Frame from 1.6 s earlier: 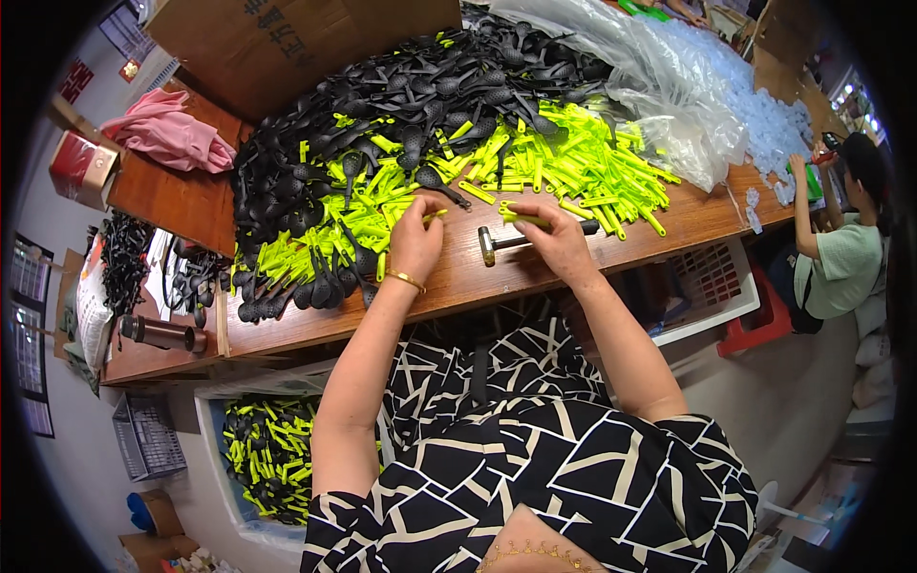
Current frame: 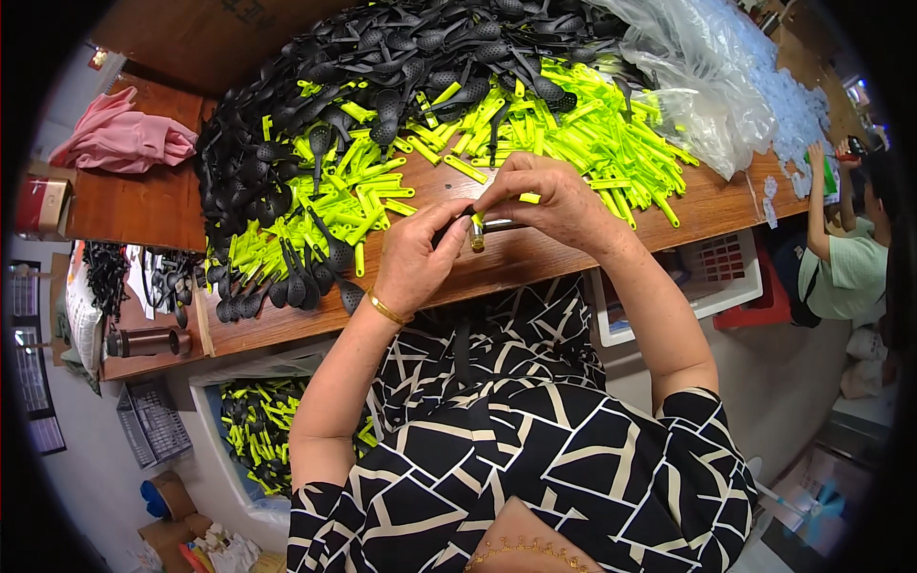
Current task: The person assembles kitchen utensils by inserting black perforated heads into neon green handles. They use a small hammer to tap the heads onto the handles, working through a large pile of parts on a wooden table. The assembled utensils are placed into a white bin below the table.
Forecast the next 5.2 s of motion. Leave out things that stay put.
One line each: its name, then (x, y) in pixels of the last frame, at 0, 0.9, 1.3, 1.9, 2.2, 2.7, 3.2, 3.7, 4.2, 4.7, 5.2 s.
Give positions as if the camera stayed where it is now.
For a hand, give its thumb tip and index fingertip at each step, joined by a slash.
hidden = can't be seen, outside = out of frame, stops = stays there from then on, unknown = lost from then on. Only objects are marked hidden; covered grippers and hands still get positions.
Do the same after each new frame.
black perforated spoon head: (450, 225) (416, 247) (424, 256) (422, 297) (422, 303) (435, 302) (445, 298) (465, 266) (367, 304) hidden hidden
neon green handle half: (477, 219) (444, 231) (442, 247) (422, 221) (417, 224) (433, 214) (440, 222) (471, 205) (349, 259) hidden hidden
neon green handle half: (466, 169) (466, 169) (466, 169) (464, 160) (455, 186) (439, 216) (441, 220) (473, 203) (349, 258) hidden hidden
left hand: (464, 220)/(468, 203) (437, 245)/(438, 228) (441, 261)/(432, 247) (424, 268)/(435, 246) (430, 261)/(440, 248) (448, 256)/(452, 235) (447, 250)/(454, 242) (468, 232)/(475, 229) (360, 277)/(365, 264) (306, 417)/(305, 418) (311, 217)/(287, 172)
right hand: (493, 220)/(481, 204) (457, 229)/(443, 215) (452, 246)/(447, 236) (478, 162)/(480, 159) (454, 192)/(448, 147) (440, 223)/(429, 183) (444, 230)/(431, 194) (470, 211)/(466, 168) (577, 200)/(586, 157) (599, 175)/(642, 128) (617, 193)/(650, 119)

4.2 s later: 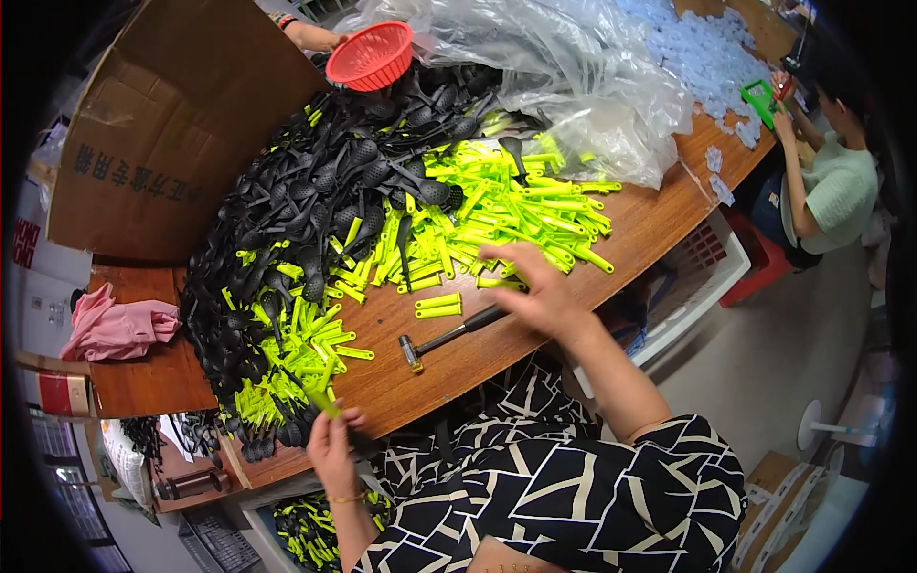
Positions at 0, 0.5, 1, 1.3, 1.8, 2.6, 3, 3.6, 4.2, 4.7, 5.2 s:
bunch of neon green handles: (530, 215) (530, 215) (530, 215) (511, 226) (471, 188) (377, 53) (366, 56) stops
black perforated spoon head: hidden hidden hidden hidden hidden hidden hidden (318, 274) (318, 274) (355, 258) (349, 327)
left hand: (336, 415)/(339, 401) (351, 519)/(351, 519) (279, 383)/(248, 352) (481, 275)/(445, 193) (480, 217)/(445, 146) (350, 43)/(335, 26) (371, 152)/(382, 143) (403, 368)/(406, 352) (337, 367)/(340, 351) (347, 363)/(346, 345) (369, 348)/(364, 328)
right hand: (492, 296)/(485, 252) (520, 246)/(547, 179) (544, 258)/(549, 167) (559, 262)/(553, 179) (466, 207)/(465, 150) (393, 35)/outside (465, 123)/(451, 117) (404, 274)/(388, 268) (357, 276)/(337, 267) (360, 270)/(355, 252) (354, 119)/(360, 123)

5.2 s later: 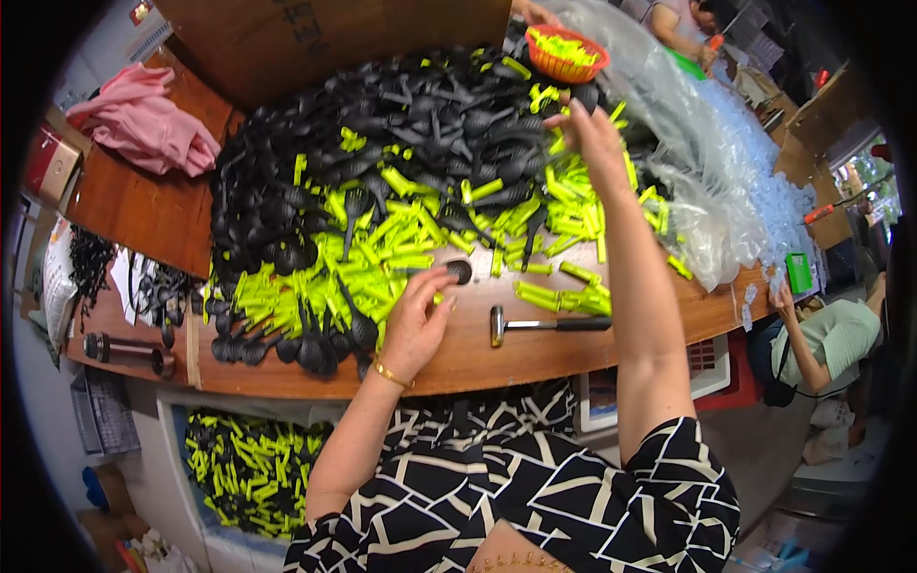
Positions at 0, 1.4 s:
black perforated spoon head: (582, 100) (449, 328)
left hand: (449, 300)/(453, 279) (451, 301)/(470, 295)
right hand: (568, 101)/(555, 105) (499, 258)/(493, 240)

